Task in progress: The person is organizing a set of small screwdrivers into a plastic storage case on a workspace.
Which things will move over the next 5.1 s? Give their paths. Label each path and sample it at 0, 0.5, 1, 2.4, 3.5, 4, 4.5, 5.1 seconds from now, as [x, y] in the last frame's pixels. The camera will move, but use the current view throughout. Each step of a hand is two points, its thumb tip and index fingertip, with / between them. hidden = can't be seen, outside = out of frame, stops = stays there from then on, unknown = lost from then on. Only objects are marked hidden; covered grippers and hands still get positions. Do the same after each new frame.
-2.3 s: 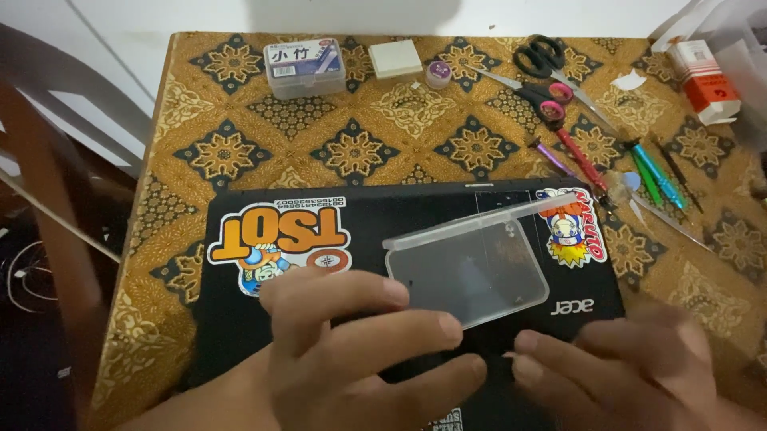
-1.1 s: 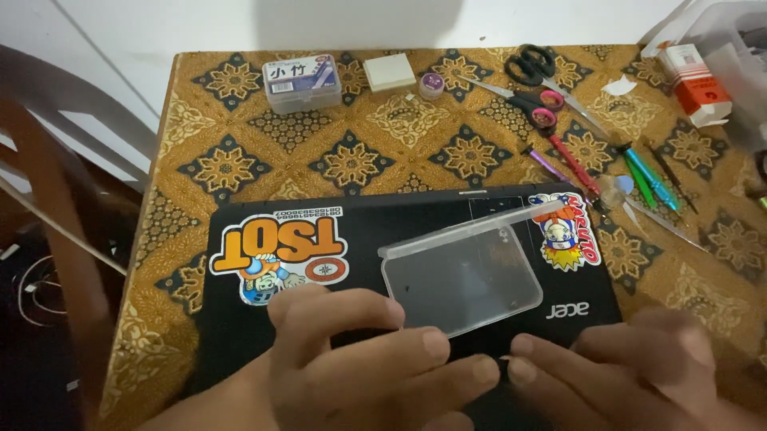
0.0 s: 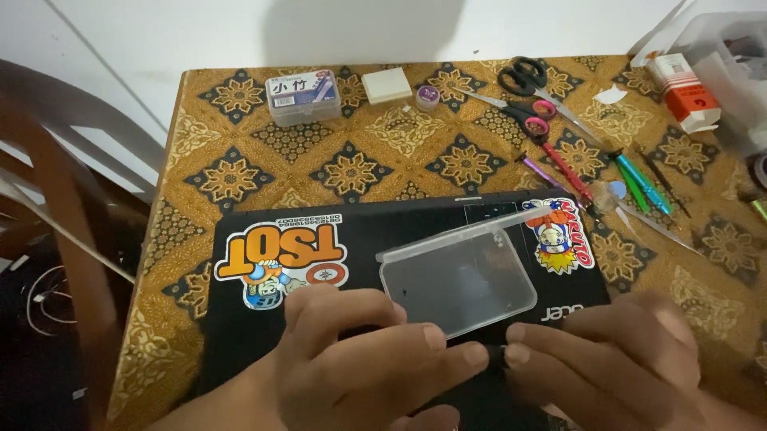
clear plastic hinged case: [459, 274] [459, 274] [459, 274] [459, 274] [459, 274] [456, 274] [494, 284] [482, 278]
small black piece: [496, 356] [494, 355] [496, 350] hidden [387, 82] stops
left hand: [458, 393]/[468, 353] [451, 405]/[477, 347] [460, 412]/[478, 349] [433, 350]/[396, 351] [418, 325]/[392, 330] [435, 312]/[432, 248] [452, 342]/[445, 297] [455, 345]/[445, 276]
right hand: outside/[512, 346] [519, 414]/[501, 349] [526, 409]/[508, 337] [481, 87]/[476, 104] [446, 41]/[448, 51] [537, 306]/[519, 273] [527, 325]/[510, 304] [532, 301]/[543, 256]

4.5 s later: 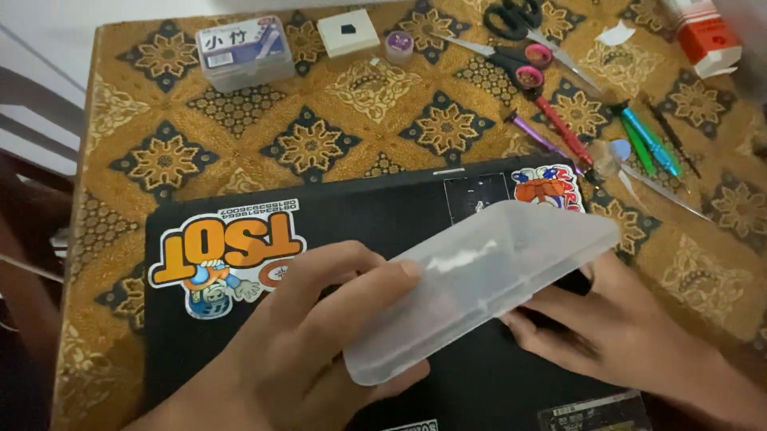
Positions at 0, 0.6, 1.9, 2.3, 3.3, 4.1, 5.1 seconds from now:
clear plastic hinged case: [473, 287] [457, 286] [487, 276] [501, 292] [412, 260] [411, 247] [411, 257]
left hand: [423, 358]/[411, 313] [425, 368]/[410, 286] [390, 362]/[388, 286] [384, 321]/[344, 323] [368, 280]/[368, 199] [372, 282]/[364, 200] [375, 291]/[363, 200]
right hand: [514, 318]/[495, 296] [519, 294]/[533, 242] [531, 225]/[542, 172] [573, 211]/[594, 191] [594, 238]/[524, 154] [592, 231]/[502, 168] [586, 229]/[494, 177]

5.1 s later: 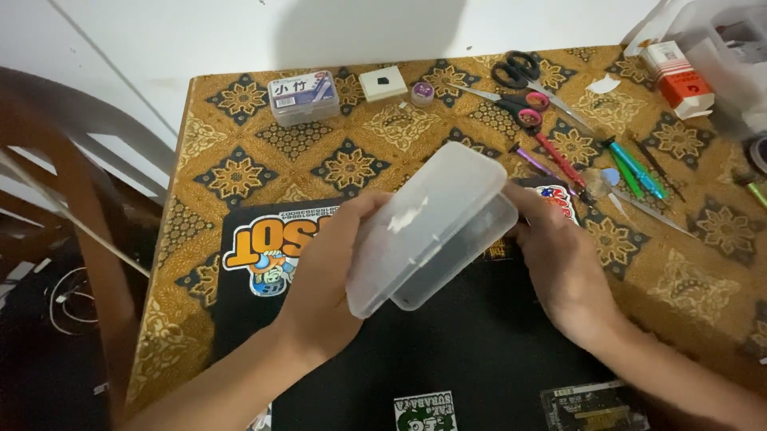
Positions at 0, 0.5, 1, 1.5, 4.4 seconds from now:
clear plastic hinged case: [431, 229] [431, 227] [439, 234] [478, 261] hidden
left hand: [404, 260]/[395, 199] [403, 261]/[393, 201] [408, 261]/[405, 207] [445, 218]/[476, 249] outside
right hand: [557, 212]/[494, 185] [543, 220]/[540, 150] [519, 221]/[492, 176] [543, 289]/[518, 226] unknown

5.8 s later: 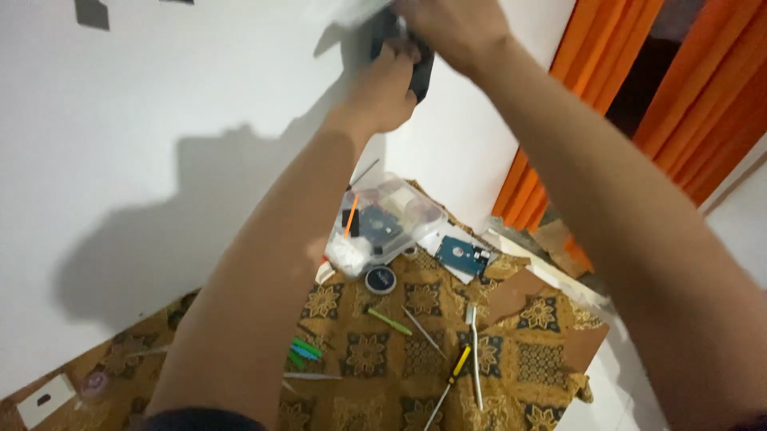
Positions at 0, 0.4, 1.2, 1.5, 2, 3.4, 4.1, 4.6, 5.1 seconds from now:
clear plastic hinged case: [369, 12] outside [357, 4] [357, 4] [355, 13] [313, 303] outside outside outside
black plastic bag: [407, 60] [405, 41] [401, 29] [401, 26] [397, 34] [354, 90] hidden hidden hidden
left hand: [410, 91]/[416, 58] [401, 85]/[408, 51] [396, 83]/[400, 53] [392, 80]/[401, 51] [386, 85]/[398, 50] [220, 372]/[219, 295] outside outside outside
right hand: [415, 28]/[422, 31] [413, 2]/outside [411, 13]/[417, 21] [409, 6]/[415, 13] [401, 14]/[414, 24] [341, 341]/[331, 283] outside outside outside

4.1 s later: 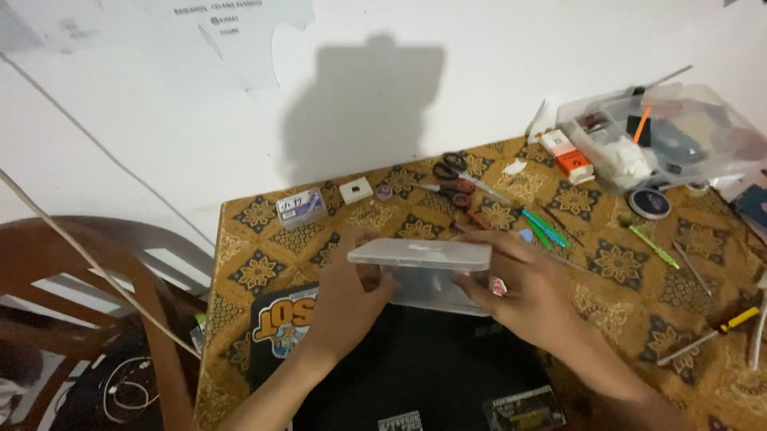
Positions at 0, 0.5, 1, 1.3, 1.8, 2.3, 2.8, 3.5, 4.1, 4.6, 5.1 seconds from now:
clear plastic hinged case: [429, 273] [429, 272] [446, 254] [445, 255] [419, 293] [392, 295] stops
blue screwdriver: [545, 229] [545, 229] [545, 229] [545, 229] [545, 229] [541, 221] [588, 202] [567, 301] stops
green plastic pry tools: [538, 235] [538, 235] [538, 235] [538, 235] [538, 235] [538, 235] [538, 235] [538, 235] [534, 214] [541, 213] [551, 213]
left hand: [393, 272]/[386, 241] [390, 281]/[370, 240] [355, 246]/[356, 221] [374, 280]/[407, 246] [373, 273]/[363, 241] [350, 272]/[344, 270] [351, 274]/[347, 274] [352, 278]/[347, 275] [354, 278]/[346, 276] [354, 279]/[350, 271] [347, 277]/[347, 274]
right hand: [460, 279]/[463, 263] [445, 280]/[454, 259] [456, 272]/[464, 239] [457, 272]/[462, 240] [441, 296]/[434, 271] [548, 235]/[550, 216] [585, 222]/[584, 227] [566, 273]/[564, 278] [544, 230]/[552, 211] [558, 227]/[561, 229] [572, 225]/[572, 220]

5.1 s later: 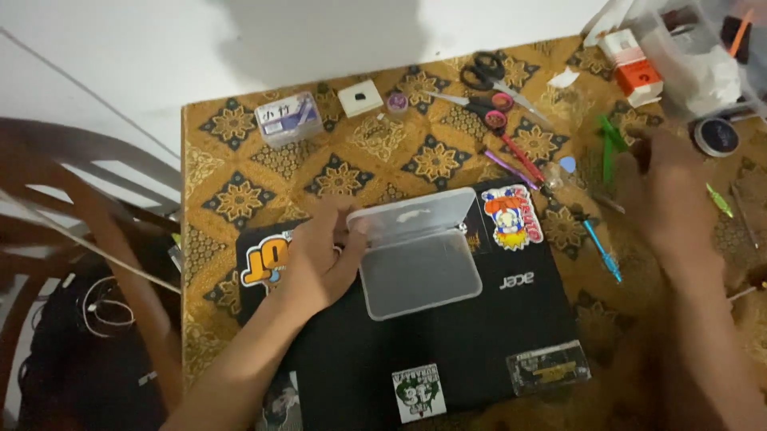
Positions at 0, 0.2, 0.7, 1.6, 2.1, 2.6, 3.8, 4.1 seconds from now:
green plastic pry tools: [610, 144] [604, 142] [617, 141] [522, 218] [406, 257] [406, 246] [413, 242] [413, 242]
clear suction cup with ring: [555, 176] [555, 176] [555, 176] [555, 176] [555, 176] [555, 176] [578, 161] [611, 160]
red screwdriver: [523, 157] [523, 157] [523, 157] [523, 157] [523, 157] [523, 157] [535, 154] [546, 195]
purple screwdriver: [511, 169] [511, 169] [511, 169] [511, 169] [511, 169] [511, 169] [527, 162] [530, 191]
left hand: [360, 224]/[359, 218] [362, 224]/[361, 215] [363, 225]/[360, 214] [360, 224]/[356, 215] [362, 227]/[361, 220] [363, 228]/[367, 216] [364, 241]/[340, 208] [408, 274]/[385, 251]
right hand: [633, 160]/[635, 154] [617, 170]/[615, 154] [628, 158]/[633, 155] [530, 243]/[524, 226] [446, 281]/[428, 273] [434, 295]/[429, 262] [591, 167]/[590, 156] [622, 167]/[626, 156]

